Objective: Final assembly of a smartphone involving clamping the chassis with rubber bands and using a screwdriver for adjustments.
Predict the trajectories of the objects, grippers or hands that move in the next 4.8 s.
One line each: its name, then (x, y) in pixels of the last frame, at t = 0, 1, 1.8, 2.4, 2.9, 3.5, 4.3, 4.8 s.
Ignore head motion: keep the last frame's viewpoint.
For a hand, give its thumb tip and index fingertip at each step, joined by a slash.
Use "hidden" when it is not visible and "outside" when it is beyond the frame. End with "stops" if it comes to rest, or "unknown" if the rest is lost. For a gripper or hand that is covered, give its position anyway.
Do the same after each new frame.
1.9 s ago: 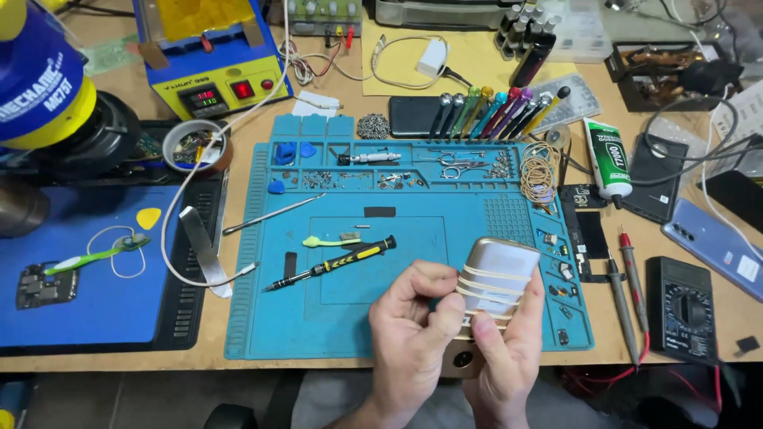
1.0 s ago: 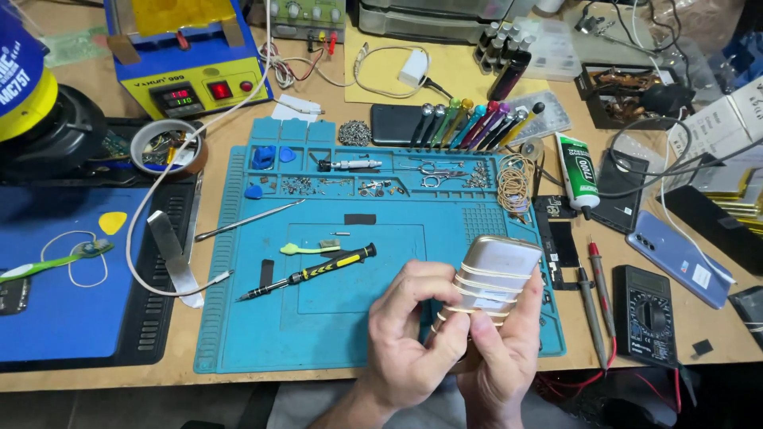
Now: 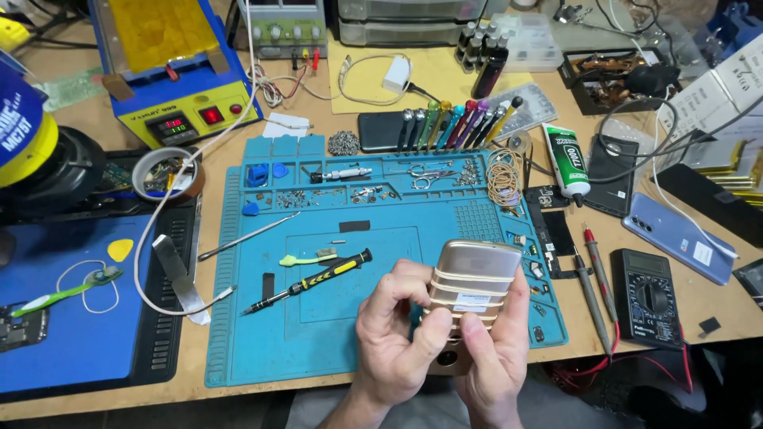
gold smartphone wrapped in rubber bands: (467, 300) (458, 309) (449, 310) (418, 276) (413, 266) (420, 275) (425, 341) hidden
left hand: (443, 314)/(430, 308) (419, 297)/(416, 306) (412, 287)/(411, 303) (380, 280)/(384, 274) (374, 267)/(374, 259) (437, 283)/(438, 266) (438, 298)/(453, 304) unknown
right hand: (475, 317)/(508, 257) (463, 323)/(497, 263) (455, 321)/(489, 260) (458, 290)/(423, 257) (451, 267)/(410, 254) (514, 211)/(505, 202) (521, 169)/(532, 168) (525, 350)/(498, 326)

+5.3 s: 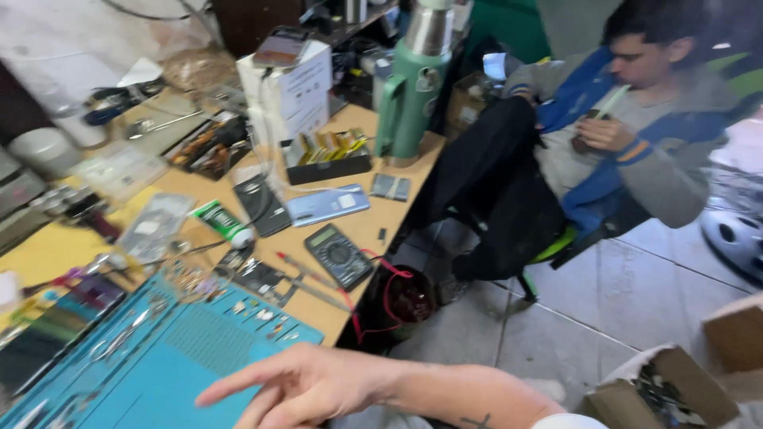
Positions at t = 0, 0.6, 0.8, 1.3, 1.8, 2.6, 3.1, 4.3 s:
left hand: (288, 390)/(328, 416) outside outside outside outside outside outside outside
right hand: (262, 414)/(203, 394) outside outside/(286, 387) outside/(213, 387) outside outside outside outside

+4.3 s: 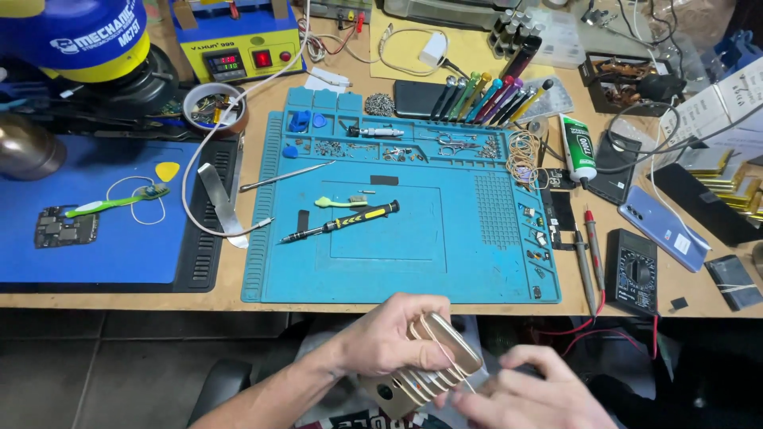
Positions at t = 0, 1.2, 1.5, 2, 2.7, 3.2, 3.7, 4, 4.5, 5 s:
gold smartphone wrapped in rubber bands: (427, 369) (443, 313) (466, 304) (463, 335) (431, 385) (449, 342) (476, 350) (485, 342) (491, 308) (492, 258)
tan rubber band: (451, 355) (507, 330) (508, 303) (461, 327) (467, 377) (465, 300) (484, 308) (496, 303) (501, 280) hidden
left hand: (450, 359)/(436, 344) (459, 323)/(462, 306) (466, 293)/(462, 287) (478, 357)/(454, 353) (478, 395)/(461, 408) (440, 267)/(493, 332) (451, 277)/(514, 326) (455, 274)/(505, 311) (482, 266)/(522, 271) (509, 275)/(486, 241)
right hand: (483, 403)/(469, 410) (557, 347)/(525, 251) (506, 329)/(562, 232) (509, 300)/(496, 289) (472, 347)/(479, 359) (499, 321)/(499, 295) (520, 321)/(521, 300) (544, 325)/(531, 292) (511, 330)/(507, 263) (502, 278)/(512, 234)

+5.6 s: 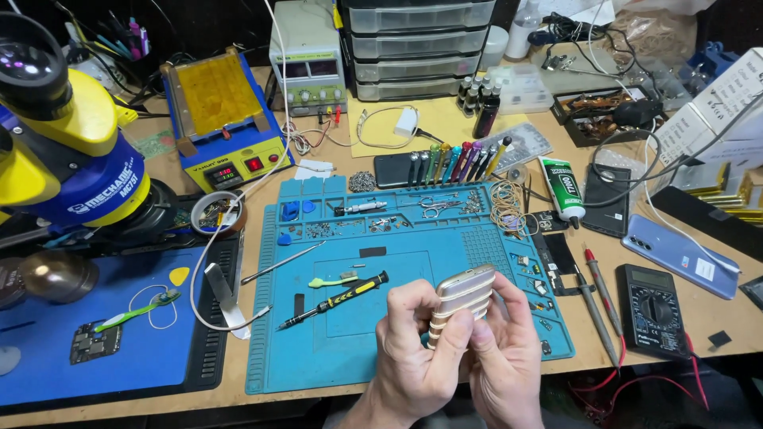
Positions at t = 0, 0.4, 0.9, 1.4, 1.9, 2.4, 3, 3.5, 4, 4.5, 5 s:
gold smartphone wrapped in rubber bands: (461, 307) (431, 308) (408, 302) (400, 295) (429, 348) (437, 349) (452, 343) (459, 334) (455, 321) (447, 296) (437, 305)
black and yellow screwdriver: (336, 300) (336, 300) (336, 300) (336, 300) (336, 300) (336, 300) (336, 300) (336, 300) (336, 300) (354, 309) (343, 286)
left hand: (460, 318)/(436, 311) (413, 286)/(407, 259) (374, 255)/(400, 248) (361, 255)/(393, 256) (442, 364)/(444, 341) (433, 315)/(454, 304) (445, 332)/(447, 328) (445, 331)/(450, 332) (433, 301)/(437, 306) (319, 330)/(313, 329) (405, 308)/(383, 286)
right hand: (475, 322)/(490, 277) (443, 311)/(459, 265) (413, 358)/(440, 275) (413, 351)/(417, 325) (461, 344)/(460, 344) (474, 311)/(467, 275) (458, 322)/(465, 322) (458, 335)/(455, 317) (445, 336)/(453, 277) (445, 303)/(450, 267) (435, 314)/(435, 280)

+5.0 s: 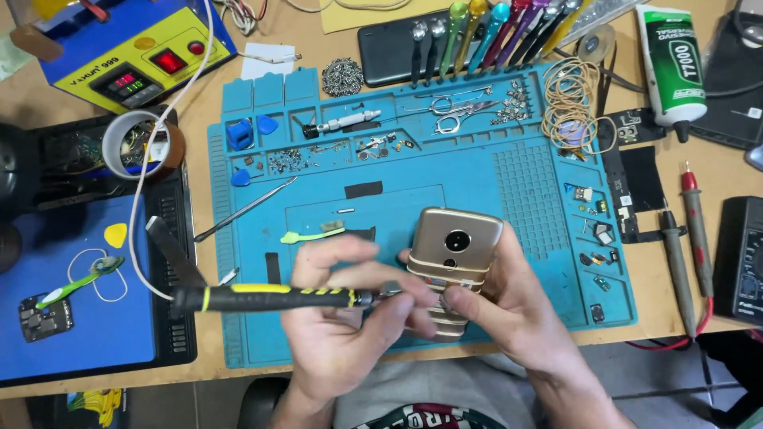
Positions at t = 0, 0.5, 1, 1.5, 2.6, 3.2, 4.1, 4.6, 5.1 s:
gold smartphone wrapped in rubber bands: (449, 272) (446, 273) (445, 274) (455, 277) (438, 330) (442, 343) (432, 334) (425, 341) (409, 302)
black and yellow screwdriver: (292, 298) (335, 267) (335, 256) (335, 270) (394, 294) (382, 335) (374, 299) (367, 294) (370, 278)
tan rubber band: (448, 267) (454, 273) (451, 276) (452, 285) (439, 340) (441, 352) (432, 334) (429, 329) (419, 288)
left hand: (399, 301)/(367, 266) (404, 266)/(404, 262) (405, 263)/(405, 259) (415, 276)/(418, 267) (429, 328)/(419, 325) (427, 346)/(422, 328) (415, 314)/(424, 301) (398, 317)/(422, 286) (383, 295)/(383, 298)
right hand: (446, 288)/(447, 231) (445, 290)/(450, 242) (457, 280)/(453, 246) (473, 268)/(465, 248) (446, 327)/(456, 301) (453, 327)/(453, 310) (443, 325)/(426, 277) (454, 340)/(413, 270) (432, 293)/(418, 264)

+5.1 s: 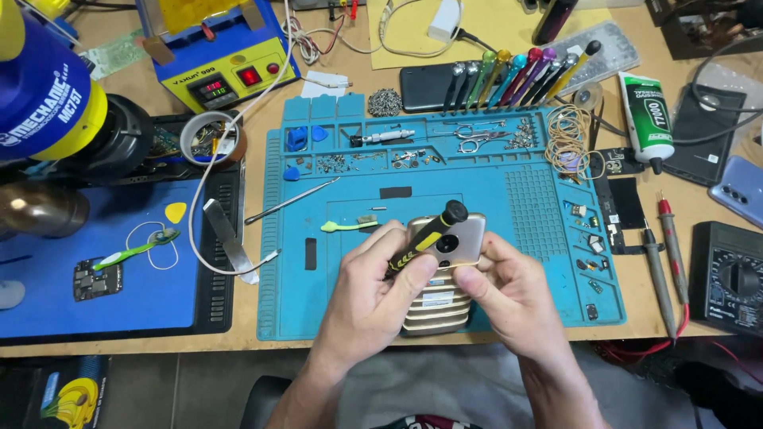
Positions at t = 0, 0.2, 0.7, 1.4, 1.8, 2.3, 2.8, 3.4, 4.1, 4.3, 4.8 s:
gold smartphone wrapped in rubber bands: (441, 276) (450, 269) (459, 268) (465, 273) (453, 278) (435, 299) (424, 330) (446, 336) (498, 307) (497, 321) (490, 287)
black and yellow screwdriver: (417, 244) (359, 219) (344, 253) stops
tan rubber band: (451, 265) (449, 260) (462, 266) (460, 279) (445, 269) (459, 299) (495, 363) (511, 375) (562, 316) (559, 357) (506, 296)
left hand: (428, 258)/(422, 269) (357, 244)/(362, 242) (453, 304)/(434, 256) (463, 299)/(437, 250) (461, 287)/(472, 266) (438, 298)/(467, 275) (422, 318)/(454, 300) (445, 332)/(474, 298) (466, 294)/(492, 282) (467, 309)/(487, 301) (483, 292)/(471, 280)
right hand: (460, 272)/(446, 252) (467, 263)/(457, 235) (482, 268)/(471, 237) (482, 278)/(475, 245) (488, 266)/(476, 259) (507, 312)/(510, 316) (546, 402)/(565, 408) (526, 351)/(503, 350) (554, 358)/(651, 239) (544, 393)/(600, 290) (549, 298)/(510, 250)

